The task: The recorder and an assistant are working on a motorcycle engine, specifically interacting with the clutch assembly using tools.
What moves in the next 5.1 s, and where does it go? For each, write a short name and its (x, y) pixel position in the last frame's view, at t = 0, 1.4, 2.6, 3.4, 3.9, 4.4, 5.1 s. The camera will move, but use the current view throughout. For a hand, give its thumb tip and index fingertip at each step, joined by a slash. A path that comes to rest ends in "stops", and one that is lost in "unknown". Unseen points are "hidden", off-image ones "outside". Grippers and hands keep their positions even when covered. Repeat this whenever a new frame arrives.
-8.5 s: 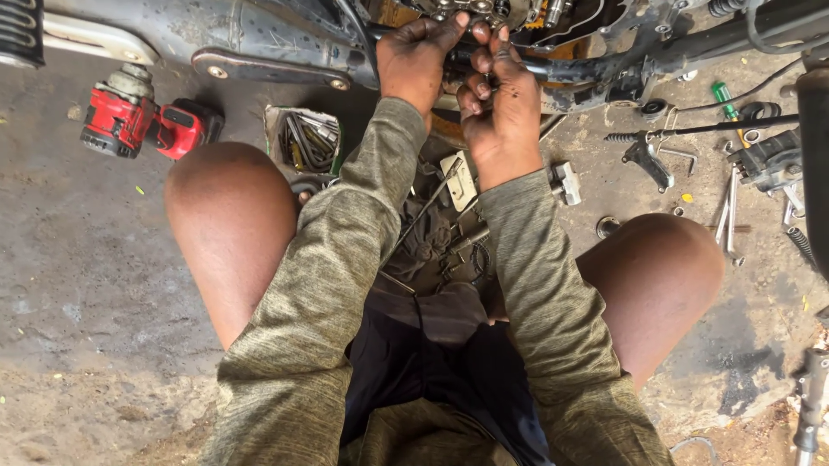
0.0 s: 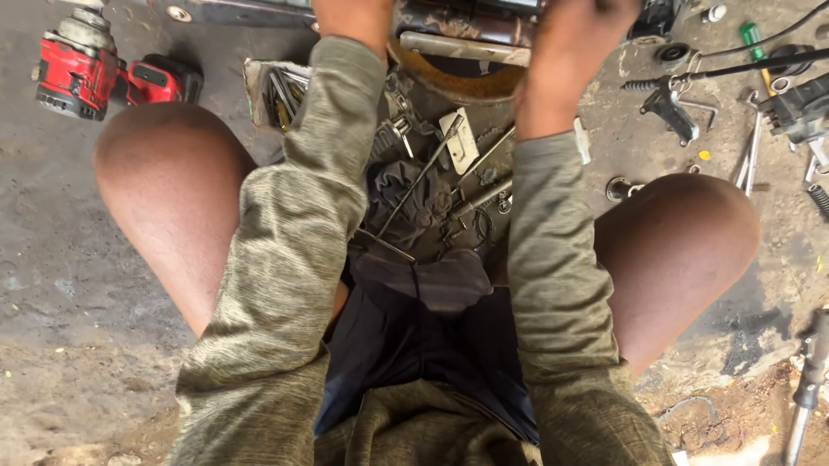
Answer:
left hand: outside outside outside outside/(414, 0) outside/(413, 2) outside outside
right hand: outside (507, 1)/(494, 2) (480, 7)/(469, 14) (466, 11)/(461, 12) outside/(454, 1) outside outside/(471, 1)

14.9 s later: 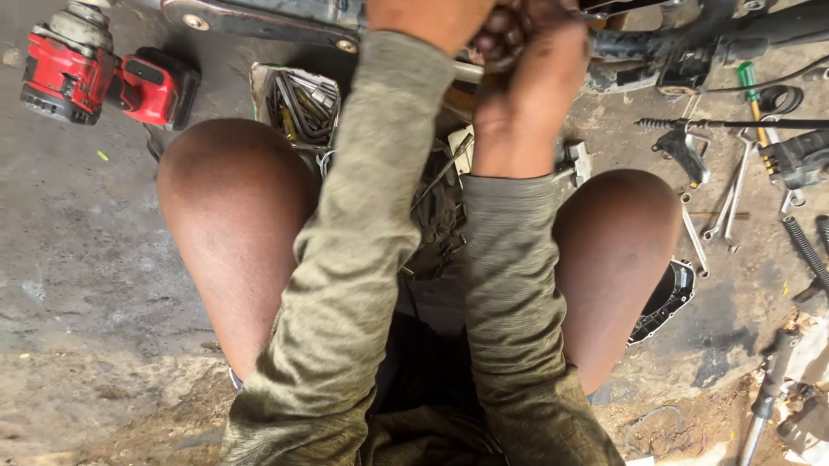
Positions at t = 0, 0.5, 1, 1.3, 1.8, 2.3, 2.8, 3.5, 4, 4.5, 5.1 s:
silver clutch bolt: hidden hidden hidden hidden (479, 6) (504, 1) outside hidden hidden hidden hidden
right hand: outside/(541, 7) outside/(539, 6) outside (429, 68)/(431, 47) (479, 38)/(485, 23) (506, 34)/(517, 14) (495, 15)/outside outside outside/(498, 5) outside (516, 8)/(506, 5)

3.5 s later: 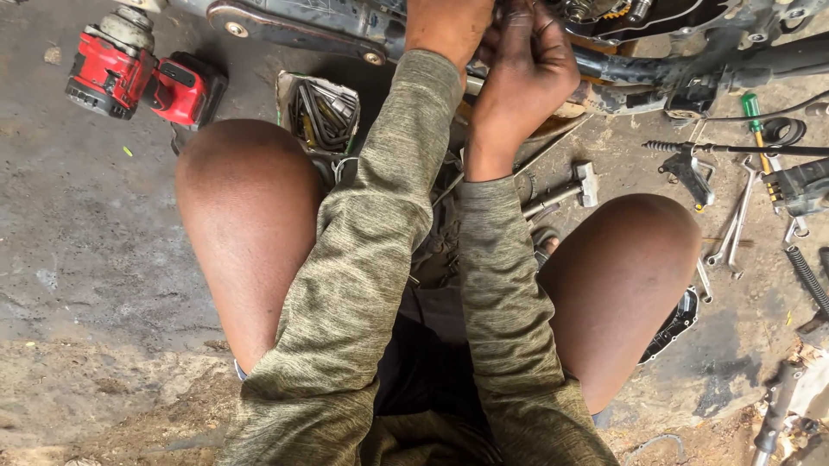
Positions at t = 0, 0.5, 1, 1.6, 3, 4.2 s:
left hand: (436, 5)/(437, 36) (348, 47)/(354, 71) (337, 62)/(345, 82) (391, 41)/(396, 63) (495, 18)/(483, 13) (413, 32)/(428, 19)
right hand: (522, 6)/outside outside/(513, 11) (510, 7)/(512, 4) (529, 15)/(520, 11) (520, 23)/(525, 14) (426, 99)/(421, 70)

